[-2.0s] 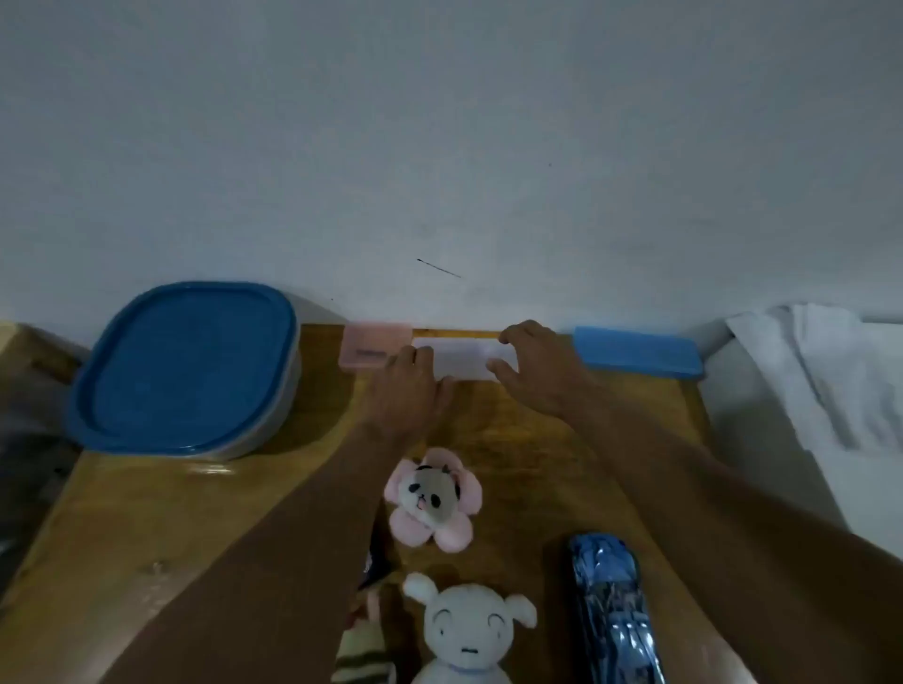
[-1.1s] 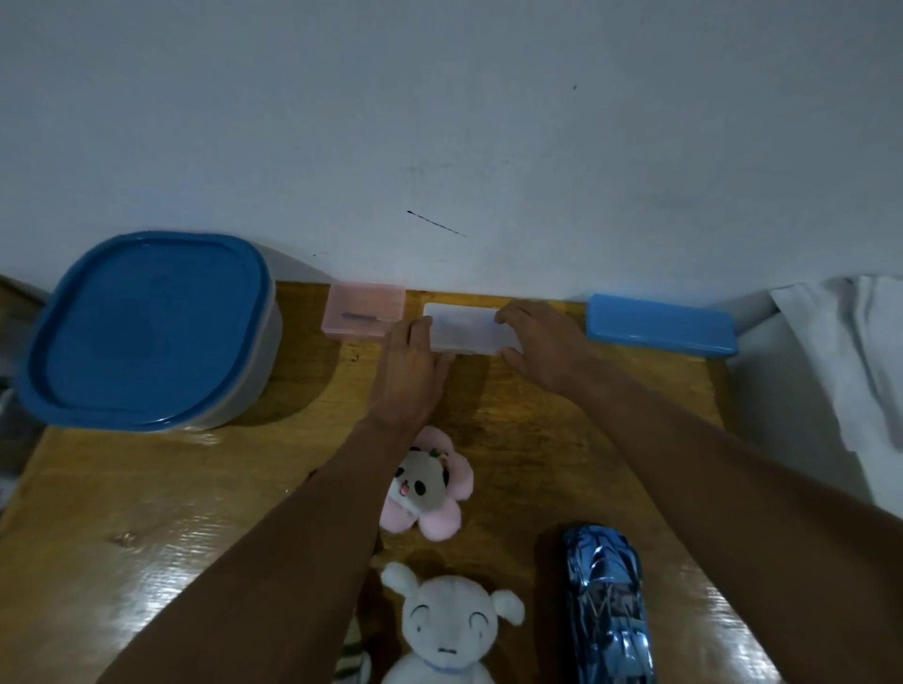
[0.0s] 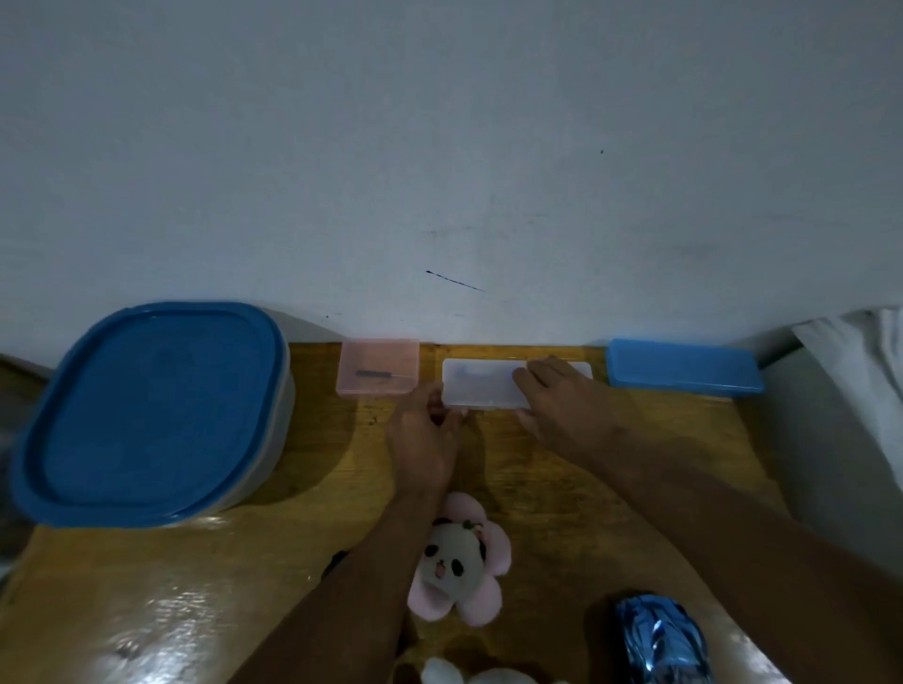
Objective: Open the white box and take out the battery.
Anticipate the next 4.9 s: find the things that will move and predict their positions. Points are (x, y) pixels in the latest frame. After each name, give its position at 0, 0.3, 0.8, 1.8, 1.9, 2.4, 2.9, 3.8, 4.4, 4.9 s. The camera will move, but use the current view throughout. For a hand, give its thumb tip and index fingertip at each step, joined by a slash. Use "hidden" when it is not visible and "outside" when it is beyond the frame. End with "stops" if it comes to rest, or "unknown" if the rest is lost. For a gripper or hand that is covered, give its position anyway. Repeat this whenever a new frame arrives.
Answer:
blue and white battery: hidden hidden hidden (518, 373) (515, 376) (504, 401) (495, 400) (537, 459) stops
dark blue battery: hidden hidden hidden (472, 375) (472, 375) (472, 375) (472, 375) (472, 375) (472, 377) (462, 404)
left hand: (461, 406)/(449, 382) (460, 404)/(448, 387) (465, 404)/(449, 391) (455, 397)/(451, 410) (457, 396)/(452, 409) (457, 394)/(457, 400) (457, 395)/(458, 393) (458, 397)/(458, 399) (459, 395)/(460, 392) (441, 403)/(452, 404)
right hand: (516, 402)/(511, 363) (531, 400)/(513, 357) (521, 391)/(524, 374) (524, 377)/(521, 355) (515, 386)/(508, 363) (505, 387)/(506, 388) (513, 389)/(509, 381) (516, 375)/(504, 371) (484, 390)/(479, 374) (454, 404)/(469, 398)

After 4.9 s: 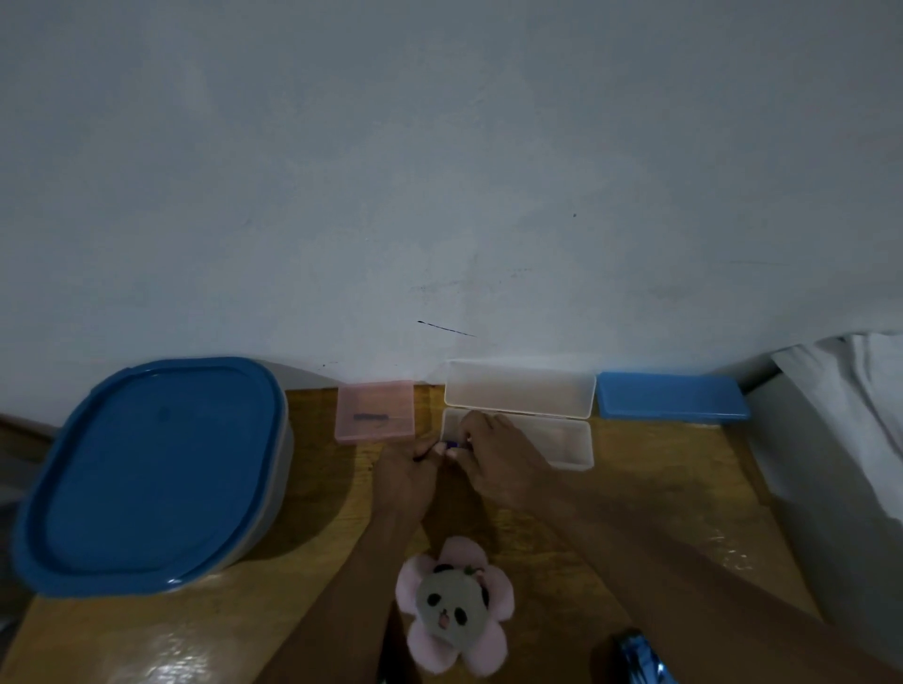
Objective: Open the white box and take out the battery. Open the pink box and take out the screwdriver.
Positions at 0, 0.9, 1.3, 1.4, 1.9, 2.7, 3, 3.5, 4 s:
dark blue battery: (459, 446) (505, 479) (526, 494) (523, 506) (525, 514) stops
left hand: (438, 445)/(449, 445) (439, 451)/(446, 441) (443, 451)/(448, 442) (443, 451)/(448, 440) (442, 456)/(445, 434) (447, 449)/(448, 433) (452, 429)/(456, 438) (452, 435)/(449, 434) (355, 466)/(354, 451)
right hand: (451, 446)/(466, 438) (509, 528)/(502, 509) (501, 518)/(505, 497) (500, 521)/(503, 494) (582, 381)/(585, 367) (575, 417)/(570, 397) (572, 427)/(565, 403) (574, 435)/(562, 418) (459, 435)/(453, 410)

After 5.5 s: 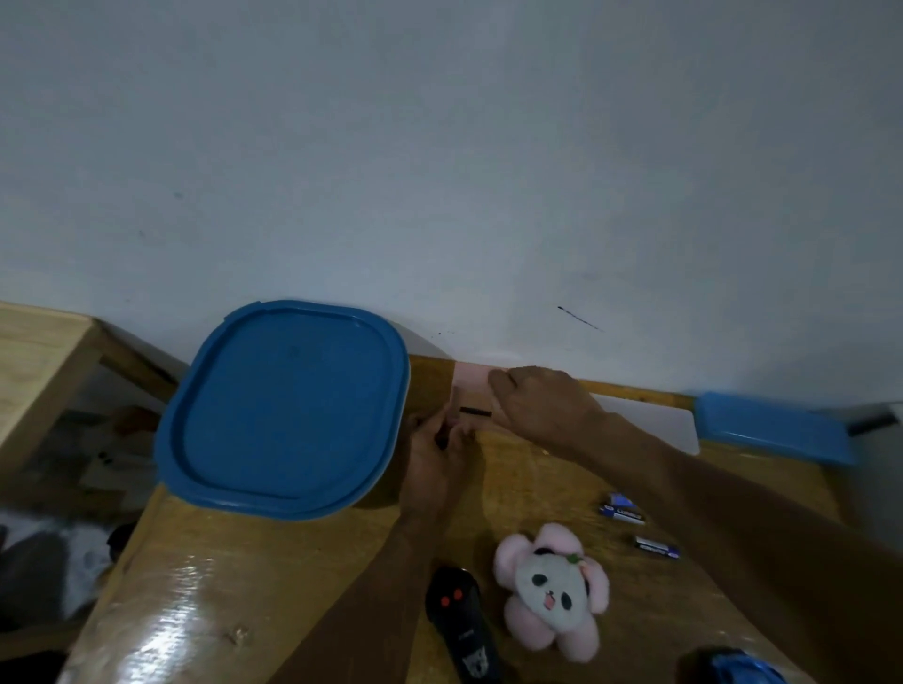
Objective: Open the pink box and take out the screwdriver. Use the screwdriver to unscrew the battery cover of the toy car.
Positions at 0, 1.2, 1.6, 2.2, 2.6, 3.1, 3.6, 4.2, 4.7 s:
small black screwdriver: (478, 412) (477, 439) (477, 429) (605, 452) (841, 592) outside outside outside outside
blue toy car: (745, 671) (745, 671) (745, 671) (745, 671) (745, 671) outside outside outside outside
left hand: (466, 416)/(467, 410) (467, 437)/(471, 439) (466, 443)/(472, 444) (534, 477)/(533, 453) (777, 631)/(754, 592) outside outside outside outside
right hand: (492, 400)/(507, 385) (491, 431)/(489, 433) (472, 441)/(488, 437) (608, 471)/(594, 427) (866, 622)/(845, 584) outside outside outside outside

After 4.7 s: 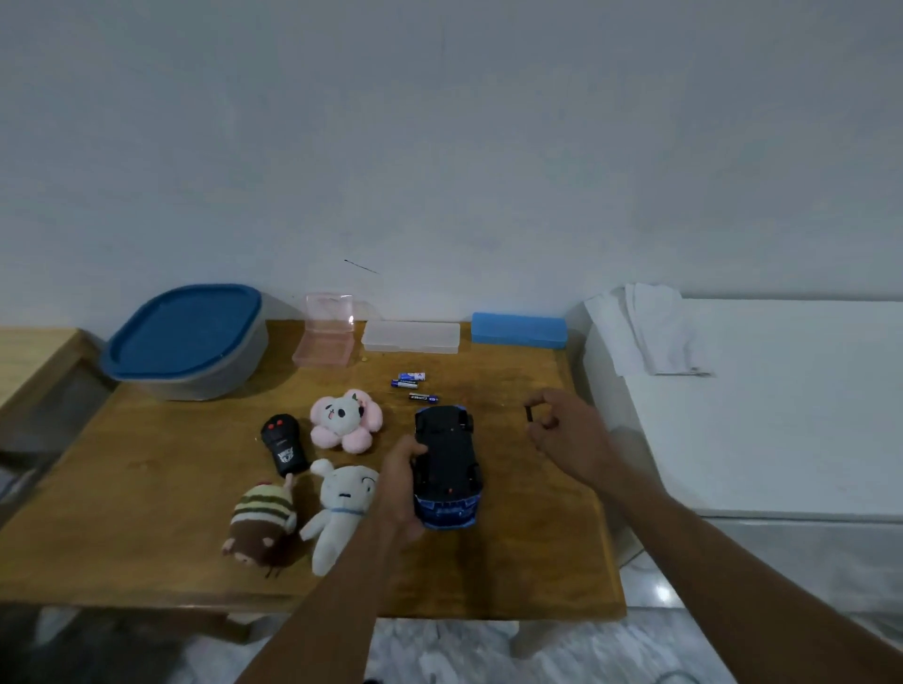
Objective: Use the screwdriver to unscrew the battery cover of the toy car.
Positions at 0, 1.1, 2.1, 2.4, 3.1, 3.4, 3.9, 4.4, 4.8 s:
small black screwdriver: (529, 415) (455, 318) (466, 306) (466, 311) (459, 314) stops
blue toy car: (446, 465) (453, 402) (462, 384) stops
black battery cover: (447, 461) (433, 394) (449, 376) (449, 380) stops
left hand: (433, 448)/(465, 448) (437, 444)/(419, 330) (450, 421)/(430, 314) (451, 426)/(432, 319) (448, 427)/(431, 321) stops
right hand: (529, 425)/(521, 407) (456, 320)/(455, 293) (469, 305)/(471, 284) (466, 300)/(470, 291) (457, 305)/(463, 293) (460, 304)/(467, 285) (453, 307)/(459, 291) (458, 309)/(453, 294) (456, 305)/(451, 290)

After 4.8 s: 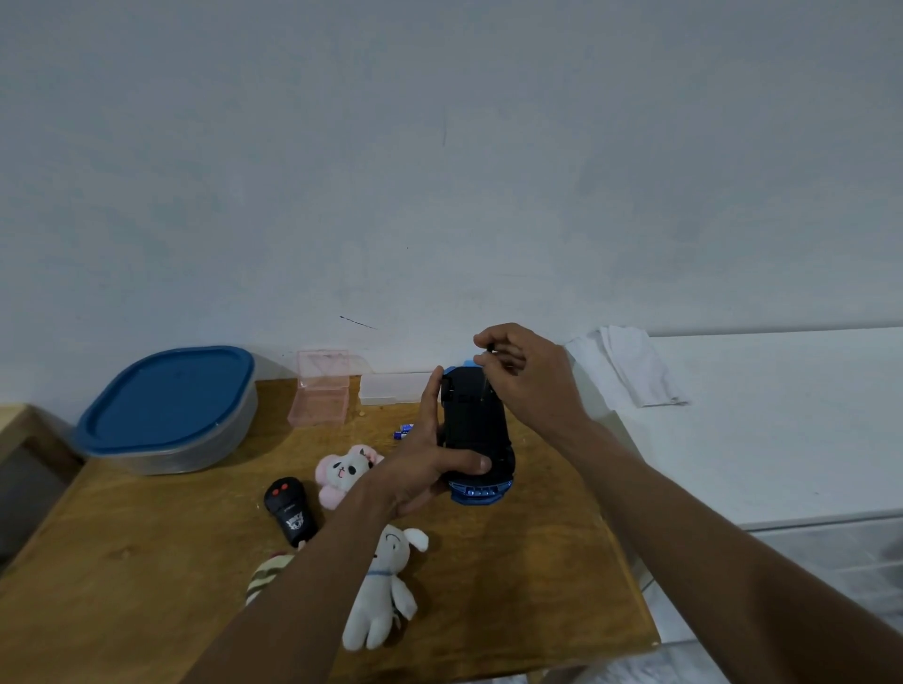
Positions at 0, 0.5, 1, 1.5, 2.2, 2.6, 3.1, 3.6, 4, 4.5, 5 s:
small black screwdriver: (488, 360) (487, 360) (490, 363) (495, 376) (568, 478) (574, 526) (593, 573) (593, 566) (595, 571) (590, 579) (590, 579)
blue toy car: (476, 433) (474, 432) (476, 435) (483, 442) (506, 532) (517, 549) (517, 563) (516, 557) (506, 542) (490, 520) (474, 513)
black battery cover: (476, 427) (474, 427) (476, 429) (484, 436) (508, 525) (520, 541) (520, 555) (519, 548) (509, 533) (491, 512) (474, 502)
left hand: (482, 471)/(451, 369) (482, 471)/(450, 368) (485, 471)/(455, 370) (488, 482)/(462, 379) (521, 575)/(477, 469) (532, 594)/(486, 491) (537, 608)/(483, 506) (534, 601)/(481, 499) (519, 588)/(477, 481) (501, 570)/(470, 459) (480, 564)/(453, 453)
right hand: (487, 352)/(482, 340) (493, 353)/(480, 342) (490, 354)/(479, 344) (498, 365)/(491, 349) (560, 472)/(559, 458) (561, 522)/(563, 509) (579, 564)/(577, 554) (572, 559)/(576, 547) (574, 549)/(584, 543) (490, 477)/(480, 464) (475, 476)/(463, 466)

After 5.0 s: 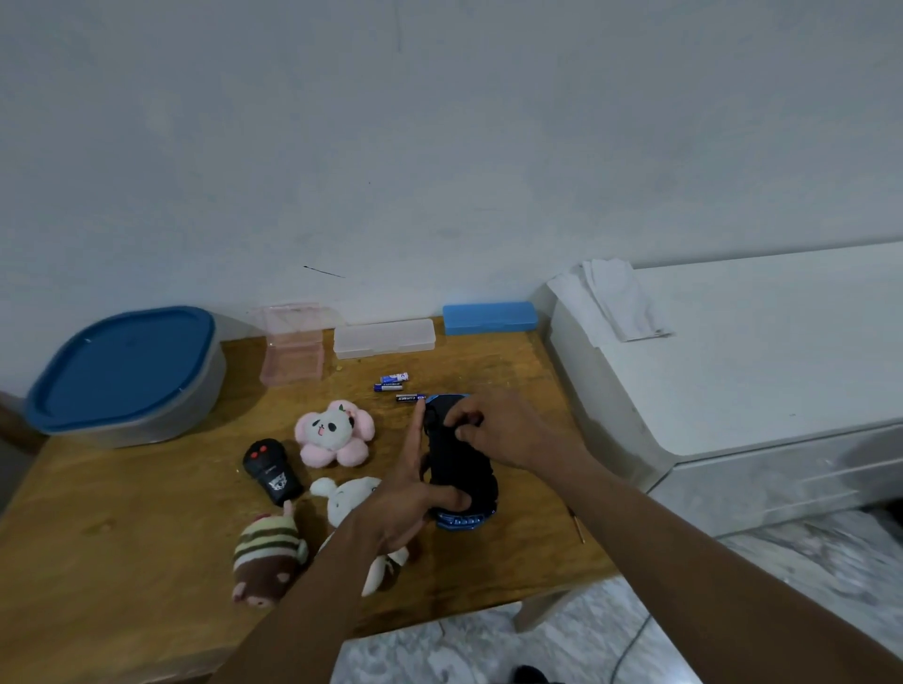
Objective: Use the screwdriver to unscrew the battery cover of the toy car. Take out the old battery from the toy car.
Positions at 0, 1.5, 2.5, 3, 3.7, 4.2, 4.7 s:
blue toy car: (459, 461) (460, 458) (470, 474) (467, 471) (461, 428) stops
black battery cover: (457, 451) (532, 436) (543, 517) stops
left hand: (467, 510)/(434, 403) (467, 506)/(435, 403) (481, 520)/(438, 423) (478, 518)/(438, 418) (474, 468)/(425, 375) (468, 464)/(419, 369) (470, 471)/(425, 372)
right hand: (458, 425)/(445, 416) (550, 420)/(523, 412) (554, 495)/(527, 479) (551, 461)/(531, 461) (486, 395)/(489, 413) (483, 402)/(478, 407) (482, 408)/(480, 407)

